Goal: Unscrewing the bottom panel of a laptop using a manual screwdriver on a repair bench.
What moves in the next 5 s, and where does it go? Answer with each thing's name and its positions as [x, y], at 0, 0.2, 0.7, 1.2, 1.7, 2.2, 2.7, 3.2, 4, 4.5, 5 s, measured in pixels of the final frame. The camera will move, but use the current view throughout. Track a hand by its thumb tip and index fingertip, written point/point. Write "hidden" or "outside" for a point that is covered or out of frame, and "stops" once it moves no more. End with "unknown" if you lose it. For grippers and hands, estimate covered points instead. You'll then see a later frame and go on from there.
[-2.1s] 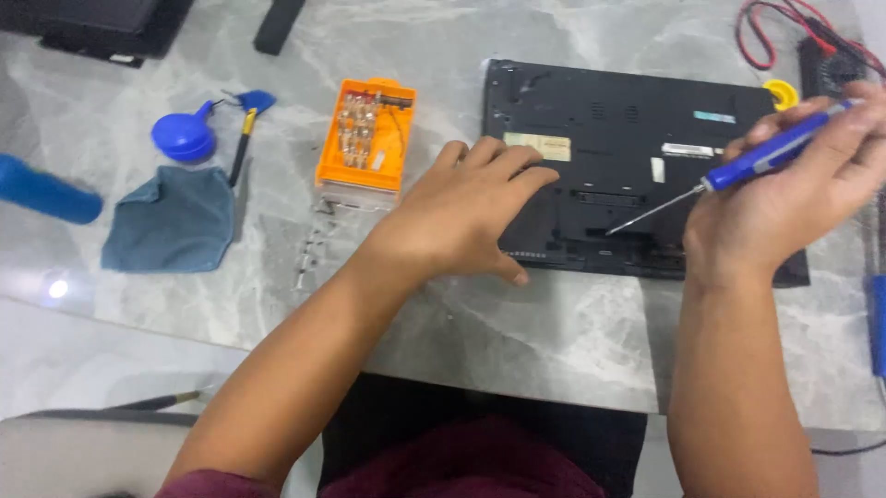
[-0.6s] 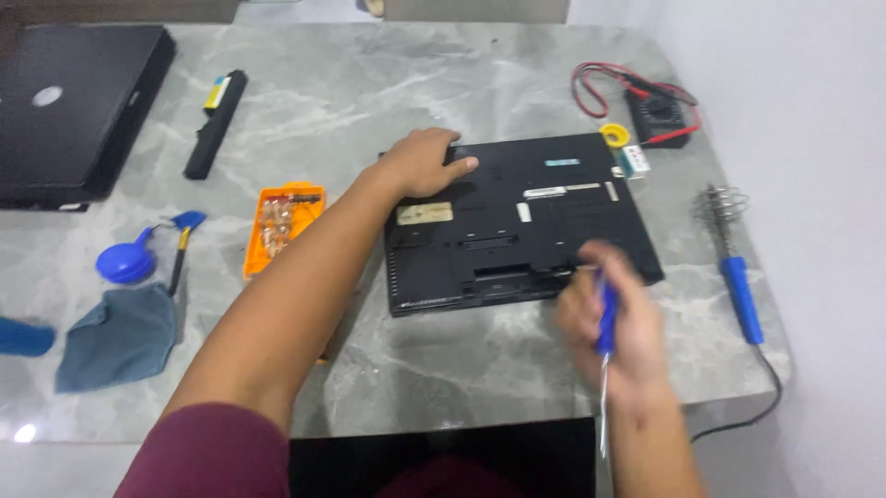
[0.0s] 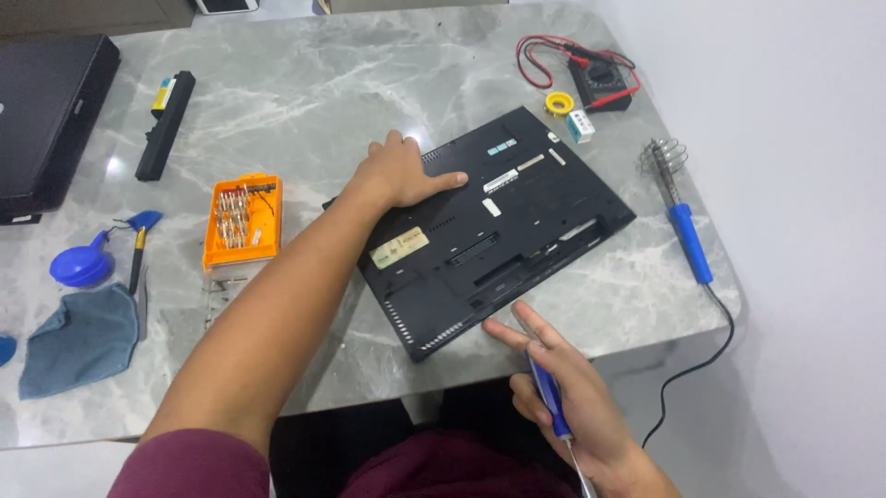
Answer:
black laptop with stickers: [485, 228] [484, 235] [491, 250] [527, 296] [551, 244] [500, 227] [495, 236] [503, 231] [466, 239] [470, 259] [461, 245]
blue and grey screwdriver: [561, 422] [537, 440] [565, 461] [672, 447] [779, 293] [710, 145] [684, 177] [538, 275] [646, 292] [655, 299] [660, 335]
left hand: [468, 178]/[413, 164] [461, 184]/[415, 175] [442, 226]/[399, 215] [427, 305]/[402, 294] [456, 158]/[456, 160] [350, 210]/[357, 206] [308, 248]/[339, 231] [333, 252]/[332, 235] [305, 241]/[331, 233] [354, 249]/[352, 243] [317, 232]/[324, 217]
right hand: [533, 342]/[521, 302] [505, 390]/[507, 329] [539, 383]/[551, 338] [628, 400]/[636, 349] [705, 296]/[694, 218] [641, 143]/[666, 104] [635, 140]/[666, 97] [496, 268]/[519, 200] [571, 290]/[630, 229] [579, 298]/[626, 240] [594, 316]/[633, 251]

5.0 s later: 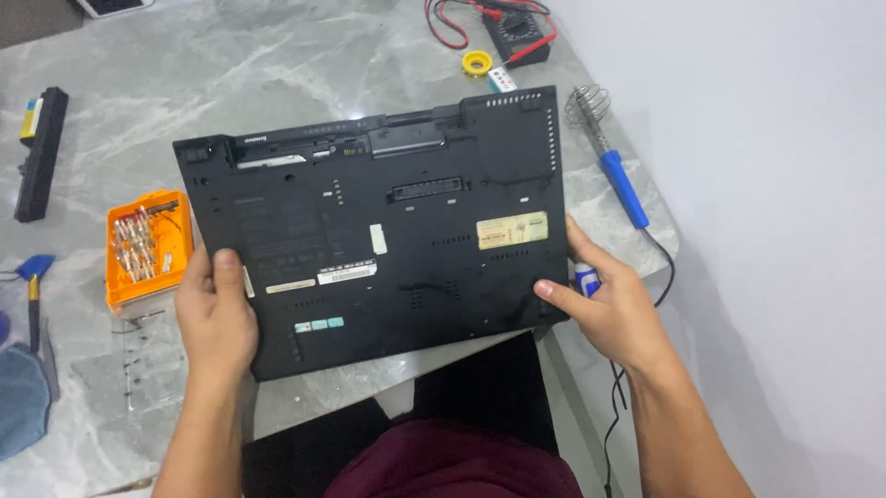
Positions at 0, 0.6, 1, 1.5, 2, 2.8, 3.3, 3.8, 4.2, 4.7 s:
black laptop with stickers: [388, 232] [393, 241] [397, 259] [406, 266] stops
blue and grey screwdriver: [591, 290] [588, 276] [573, 252] [575, 254] [621, 253] [555, 117] [537, 120] [538, 112] [531, 100] [542, 107]
left hand: [220, 248]/[229, 229] [239, 256]/[237, 225] [259, 258]/[247, 230] [271, 276]/[257, 240] [278, 276]/[245, 243] [499, 189]/[515, 168] [508, 191]/[523, 168] [500, 185]/[525, 169] stops
right hand: [524, 284]/[556, 210] [521, 272]/[557, 202] [511, 261]/[536, 203] [530, 262]/[539, 209] [606, 208]/[595, 179] [554, 72]/[579, 64] [534, 84]/[559, 80] [570, 76]/[553, 75] [523, 97]/[539, 69] [553, 74]/[555, 71]

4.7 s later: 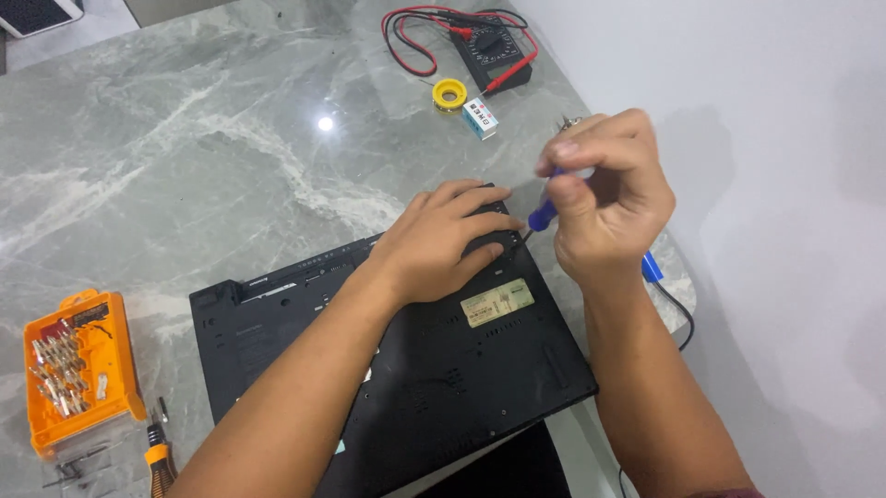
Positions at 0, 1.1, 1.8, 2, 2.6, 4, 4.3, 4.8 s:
blue and grey screwdriver: [548, 208] [547, 192] [543, 192] [546, 196] [548, 193] [559, 189] [557, 191] [552, 200]
left hand: [498, 250]/[522, 228] [511, 295]/[518, 221] [510, 292]/[521, 222] [514, 296]/[514, 219] [513, 297]/[517, 232] [513, 278]/[519, 232] stops
right hand: [562, 172]/[561, 158] [542, 202]/[561, 143] [577, 167]/[568, 132] [546, 181]/[569, 137] [568, 198]/[575, 127] [590, 174]/[604, 114] [566, 177]/[605, 123] [573, 187]/[588, 133]

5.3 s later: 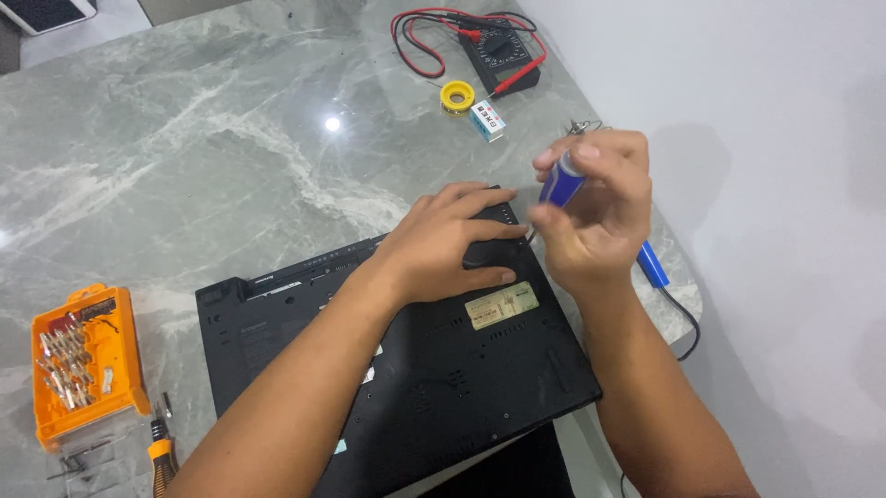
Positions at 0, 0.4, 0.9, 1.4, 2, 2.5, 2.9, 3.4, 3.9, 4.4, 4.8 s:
blue and grey screwdriver: [554, 196] [555, 198] [555, 197] [555, 197] [557, 194] [567, 198] [565, 201] [559, 201] [561, 200] [568, 201] [593, 191]
right hand: [538, 199]/[583, 141] [547, 198]/[600, 130] [580, 192]/[598, 119] [541, 198]/[595, 133] [586, 185]/[600, 119] [570, 191]/[626, 128] [566, 189]/[618, 134] [593, 192]/[622, 118] [568, 194]/[608, 133] [576, 191]/[625, 131] [620, 179]/[683, 122]

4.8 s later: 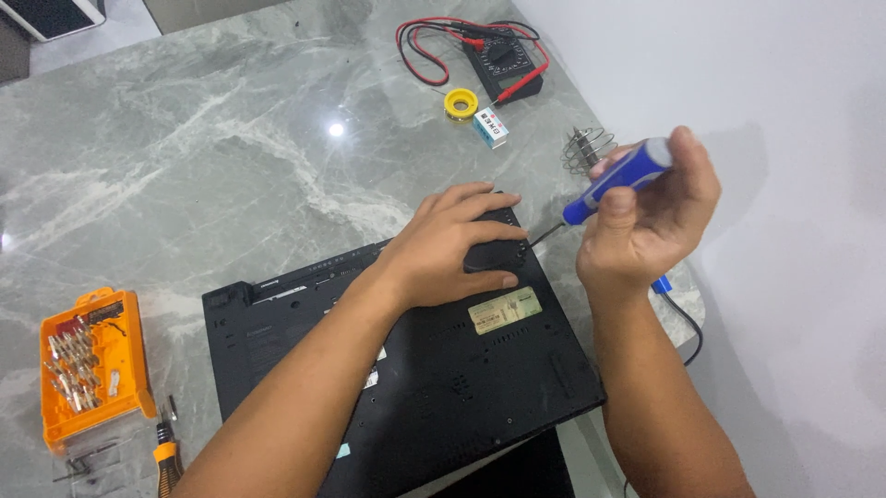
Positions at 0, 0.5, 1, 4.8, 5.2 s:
blue and grey screwdriver: [595, 196] [640, 180] [635, 179] hidden [640, 125]
left hand: [516, 284]/[524, 238] [511, 259]/[517, 234] [510, 247]/[514, 236] outside outside
right hand: [622, 185]/[684, 129] [693, 152]/[754, 123] [687, 150]/[746, 128] unknown

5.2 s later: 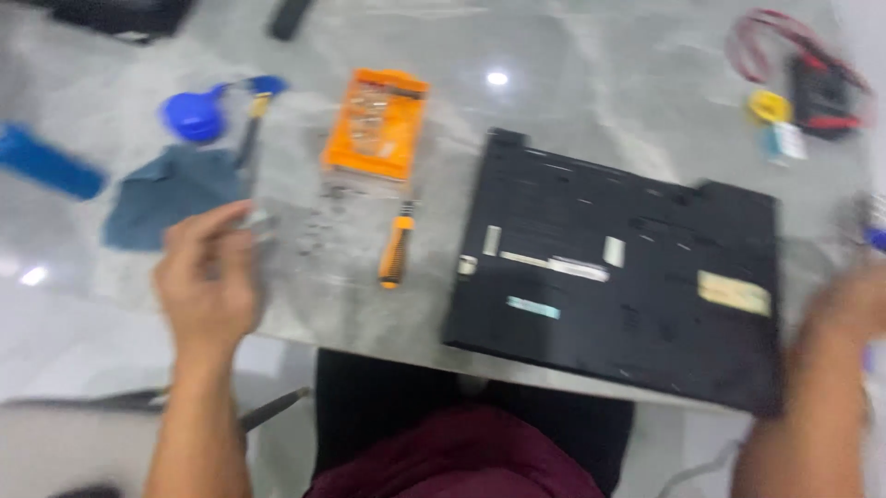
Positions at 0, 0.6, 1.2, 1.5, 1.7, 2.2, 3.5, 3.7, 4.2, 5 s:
black laptop with stickers: [616, 270] [616, 270] [611, 276] [619, 287] [646, 307] stops
blue and grey screwdriver: [875, 242] [855, 397] [766, 417] [820, 435] outside outside [883, 448] [867, 440] [866, 445] [873, 429]
left hand: [242, 234]/[242, 209] [502, 293]/[486, 223] [562, 152]/[520, 133] [562, 155]/[532, 145] [630, 232]/[625, 197] [669, 420]/[710, 382] [670, 417]/[712, 385] [678, 423]/[719, 374] [693, 411]/[728, 374] [856, 455]/[829, 416]
right hand: outside outside/[865, 311] [874, 385]/[836, 372] outside outside outside outside outside outside outside/[885, 402]

